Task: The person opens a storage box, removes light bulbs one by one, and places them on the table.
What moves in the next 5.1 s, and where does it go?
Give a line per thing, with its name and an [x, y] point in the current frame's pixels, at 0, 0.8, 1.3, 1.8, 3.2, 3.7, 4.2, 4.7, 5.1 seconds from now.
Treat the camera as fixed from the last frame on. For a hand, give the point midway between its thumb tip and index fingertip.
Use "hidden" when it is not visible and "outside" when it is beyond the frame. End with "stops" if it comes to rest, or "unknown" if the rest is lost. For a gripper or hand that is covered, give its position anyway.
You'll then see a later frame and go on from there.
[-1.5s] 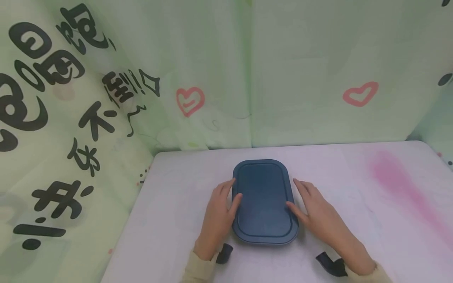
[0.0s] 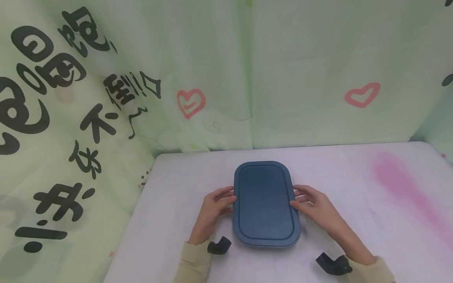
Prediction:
dark blue box lid: [266, 204] [266, 203] [266, 202] [266, 201] [240, 200] [229, 202] [221, 203] [213, 202] [207, 203]
left hand: [240, 191] [241, 191] [241, 191] [240, 189] [218, 189] [208, 191] [200, 193] [193, 193] [188, 194]
right hand: [294, 191] [296, 191] [297, 192] [297, 191] [275, 194] [265, 195] [256, 195] [247, 195] [241, 195]

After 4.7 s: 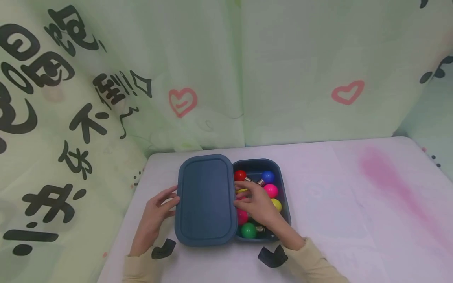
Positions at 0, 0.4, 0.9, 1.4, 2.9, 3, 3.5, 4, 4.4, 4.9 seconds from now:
dark blue box lid: [206, 200] [200, 200] [191, 202] [184, 204] [184, 213] stops
left hand: [186, 191] [181, 193] [172, 196] [167, 198] [168, 204] [167, 203] [169, 200] [185, 196] [201, 192] [222, 193]
right hand: [240, 191] [234, 192] [222, 193] [213, 195] [206, 205] [206, 204] [208, 200] [219, 195] [231, 192] [246, 188]

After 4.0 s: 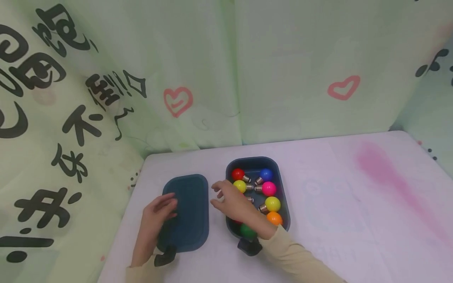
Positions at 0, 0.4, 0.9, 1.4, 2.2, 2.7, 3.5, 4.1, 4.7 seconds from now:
left hand: [183, 197] [200, 192] [221, 192] [231, 193] stops
right hand: [218, 195] [230, 191] [244, 186] [252, 181] [250, 175] [248, 173] stops

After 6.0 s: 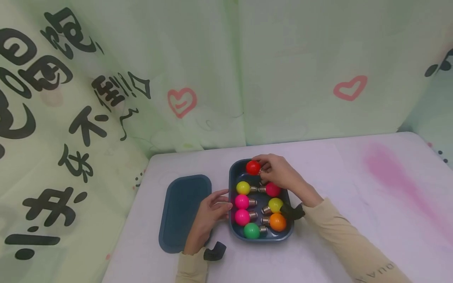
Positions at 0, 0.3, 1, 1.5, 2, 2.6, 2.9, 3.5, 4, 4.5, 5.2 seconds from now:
red light bulb: [253, 167] [260, 165] [281, 161] [291, 163] [296, 167] [295, 171] [296, 172] [298, 184] stops
right hand: [262, 167] [269, 165] [289, 162] [297, 163] [301, 167] [300, 170] [301, 169] [302, 165] [294, 165] [282, 167] [263, 174]

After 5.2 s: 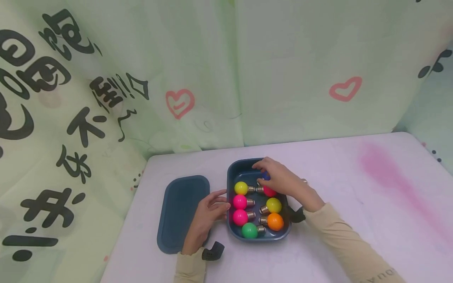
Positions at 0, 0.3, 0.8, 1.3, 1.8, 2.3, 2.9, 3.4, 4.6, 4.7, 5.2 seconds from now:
yellow light bulb: [241, 188] [241, 188] [241, 188] [241, 188] [241, 187] [241, 185] [248, 181] [259, 175] [285, 165] [287, 165] [291, 166]
right hand: [261, 175] [255, 179] [249, 183] [248, 184] [247, 184] [249, 183] [255, 180] [268, 176] [293, 166] [294, 166] [298, 168]

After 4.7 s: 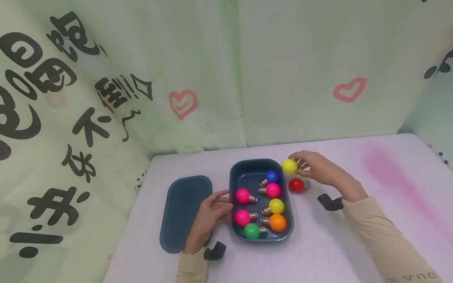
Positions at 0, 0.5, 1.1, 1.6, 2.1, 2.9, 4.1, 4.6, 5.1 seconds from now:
right hand: [297, 167] [300, 169] [300, 171] [300, 168] [294, 166] [273, 179] [251, 193] [246, 195] [245, 195]

